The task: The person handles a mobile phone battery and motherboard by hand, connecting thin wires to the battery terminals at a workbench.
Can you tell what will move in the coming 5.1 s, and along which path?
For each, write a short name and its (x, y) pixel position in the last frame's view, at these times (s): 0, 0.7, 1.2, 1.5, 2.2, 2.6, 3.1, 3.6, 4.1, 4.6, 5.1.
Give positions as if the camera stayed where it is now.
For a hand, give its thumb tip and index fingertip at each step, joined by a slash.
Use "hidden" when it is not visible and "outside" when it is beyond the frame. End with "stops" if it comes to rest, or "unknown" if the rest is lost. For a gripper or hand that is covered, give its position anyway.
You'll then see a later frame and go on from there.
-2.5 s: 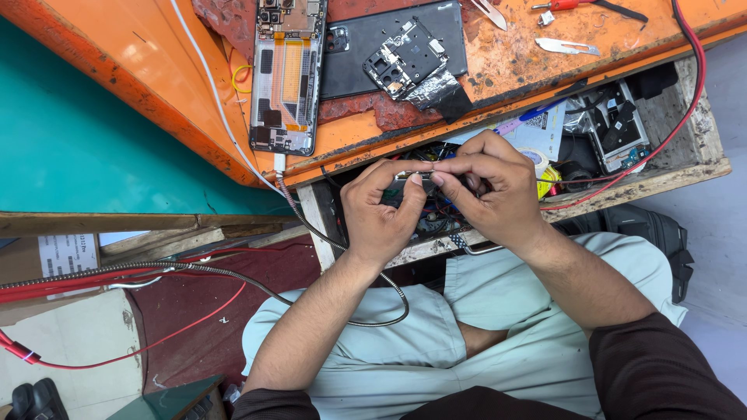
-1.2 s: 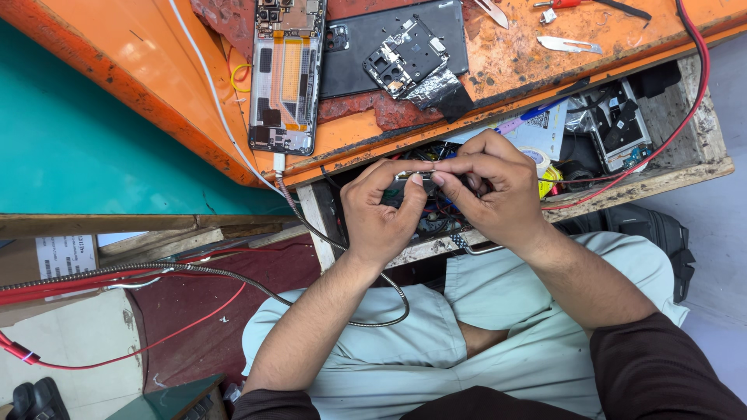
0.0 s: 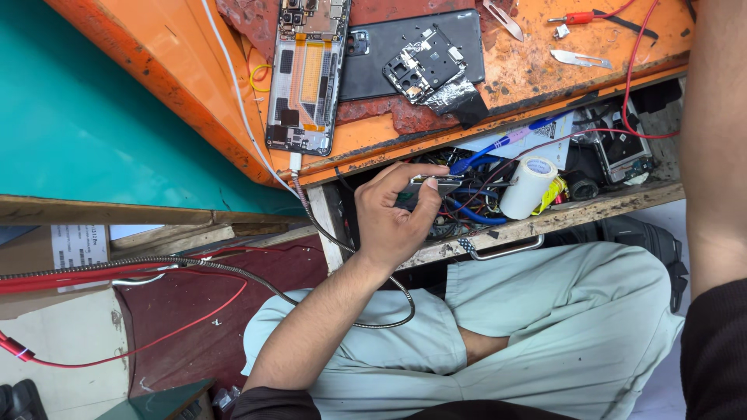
thin red and black wire leads: (601, 131) (610, 167) (600, 168) (599, 165) (624, 153) (595, 145) (591, 135) (595, 134) stops
left hand: (432, 181)/(441, 171) (432, 179)/(441, 168) (438, 185)/(446, 175) (440, 188)/(451, 177) (434, 182)/(442, 174) (438, 183)/(448, 172) (438, 182)/(447, 170) (447, 195)/(452, 184) stops
right hand: (684, 30)/outside (522, 179)/(519, 141) (466, 177)/(452, 160) (480, 168)/(475, 159) (548, 171)/(570, 145) (471, 195)/(480, 175) (457, 187)/(464, 171) (462, 193)/(465, 179) stops

